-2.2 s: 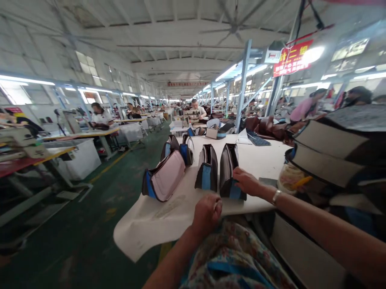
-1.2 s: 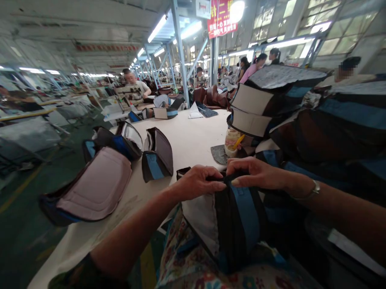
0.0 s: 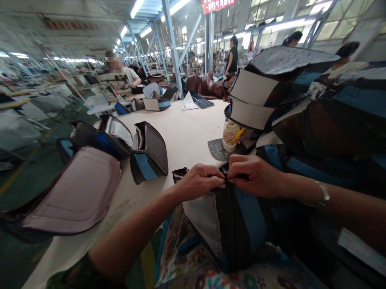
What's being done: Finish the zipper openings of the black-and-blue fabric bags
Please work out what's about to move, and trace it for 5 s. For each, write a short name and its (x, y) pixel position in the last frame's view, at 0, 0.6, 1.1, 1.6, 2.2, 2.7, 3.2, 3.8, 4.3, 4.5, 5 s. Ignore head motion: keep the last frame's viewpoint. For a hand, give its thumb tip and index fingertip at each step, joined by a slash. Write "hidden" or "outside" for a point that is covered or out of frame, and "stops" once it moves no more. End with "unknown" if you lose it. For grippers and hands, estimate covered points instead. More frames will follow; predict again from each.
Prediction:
black fabric bag with blue and brown stripe: (224, 220) (231, 221) (241, 216) (203, 236) (205, 235) (205, 234) (205, 234) (205, 236) stops
left hand: (224, 180)/(224, 187) (233, 191)/(233, 200) (217, 175)/(215, 182) (205, 210)/(208, 204) (203, 206)/(204, 210) (207, 205)/(202, 209) (203, 203)/(203, 210) (204, 207)/(202, 210) (203, 209)/(200, 213) (198, 211)/(201, 214) (197, 206)/(197, 216)
right hand: (232, 180)/(232, 184) (247, 177)/(247, 184) (231, 175)/(232, 176) (215, 210)/(214, 201) (211, 209)/(212, 204) (210, 204)/(213, 204) (208, 204)/(212, 203) (209, 206)/(211, 206) stops

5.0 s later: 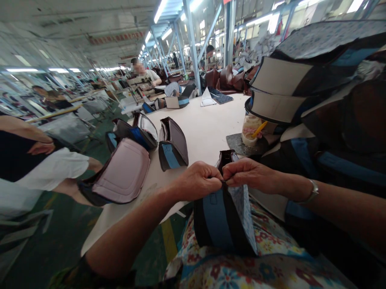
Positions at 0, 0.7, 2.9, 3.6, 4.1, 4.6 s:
black fabric bag with blue and brown stripe: (225, 210) (225, 211) (210, 161) (216, 167) (217, 182) (250, 216)
left hand: (219, 185)/(218, 193) (224, 172)/(219, 190) (229, 173)/(216, 175) (291, 196)/(281, 187) (199, 112)/(210, 124) (241, 174)/(237, 173)
right hand: (229, 185)/(231, 188) (233, 187)/(231, 190) (233, 182)/(235, 181) (205, 143)/(205, 142) (246, 171)/(234, 166) (260, 165)/(256, 170)

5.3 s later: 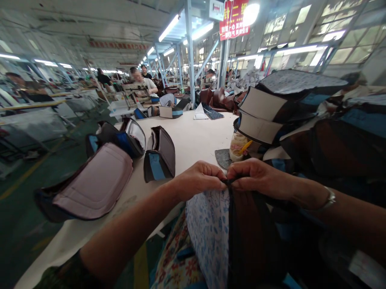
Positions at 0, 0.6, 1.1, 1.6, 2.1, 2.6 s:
black fabric bag with blue and brown stripe: (232, 235) (233, 237) (233, 239) (235, 238) (222, 220) (219, 226)
left hand: (228, 188)/(227, 189) (229, 188)/(227, 189) (227, 192)/(227, 192) (225, 189)/(224, 191) (223, 191)/(225, 193) (234, 208)/(226, 206)
right hand: (232, 188)/(231, 189) (234, 190)/(230, 187) (233, 191)/(230, 189) (232, 184)/(231, 188) (230, 187)/(228, 194) (237, 200)/(245, 210)

